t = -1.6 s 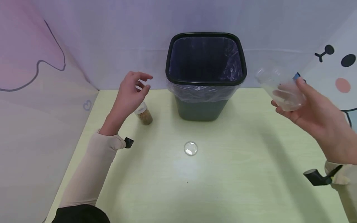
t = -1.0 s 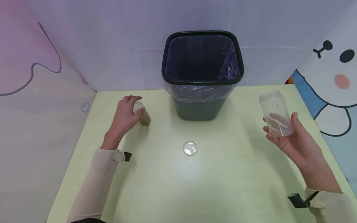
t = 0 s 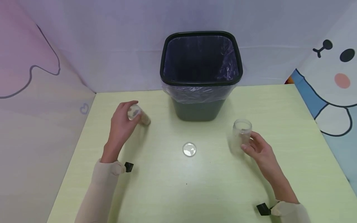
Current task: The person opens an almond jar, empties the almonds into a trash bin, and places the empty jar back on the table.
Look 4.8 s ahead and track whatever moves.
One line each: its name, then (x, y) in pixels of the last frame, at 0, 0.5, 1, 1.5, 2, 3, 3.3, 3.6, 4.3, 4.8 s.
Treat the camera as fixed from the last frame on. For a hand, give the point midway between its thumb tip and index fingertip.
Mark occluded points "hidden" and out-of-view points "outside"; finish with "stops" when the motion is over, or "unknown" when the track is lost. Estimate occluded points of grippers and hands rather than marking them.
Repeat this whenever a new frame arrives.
lidded clear jar of almonds: (139, 116) (147, 118) (158, 123) (168, 129) (180, 138) (210, 166) (212, 173) (212, 181) (210, 177) (208, 175)
left hand: (138, 108) (144, 112) (154, 118) (161, 123) (170, 132) (201, 158) (205, 165) (207, 173) (203, 167) (199, 163)
right hand: (242, 138) (240, 138) (240, 138) (253, 140) (246, 151) (218, 165) (218, 174) (216, 179) (213, 178) (211, 175)

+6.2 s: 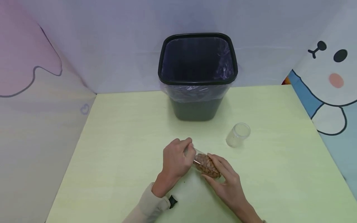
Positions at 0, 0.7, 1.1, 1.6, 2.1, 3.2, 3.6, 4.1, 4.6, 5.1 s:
lidded clear jar of almonds: (202, 163) (208, 163) (211, 163) (210, 160) (210, 158) (213, 162) (211, 164) (211, 163) (210, 163) (208, 163)
left hand: (188, 151) (203, 149) (204, 153) (201, 150) (200, 149) (199, 151) (200, 154) (196, 153) stops
right hand: (205, 167) (210, 164) (212, 164) (212, 162) (214, 161) (215, 164) (213, 165) stops

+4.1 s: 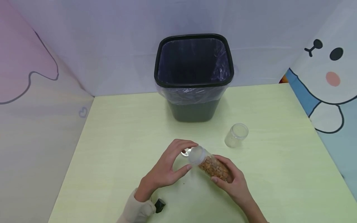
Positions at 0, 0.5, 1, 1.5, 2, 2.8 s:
lidded clear jar of almonds: (210, 165) (208, 165) (207, 164) (206, 165) (205, 167) (201, 167)
right hand: (212, 166) (211, 167) (210, 165) (209, 167) (208, 167) (204, 167)

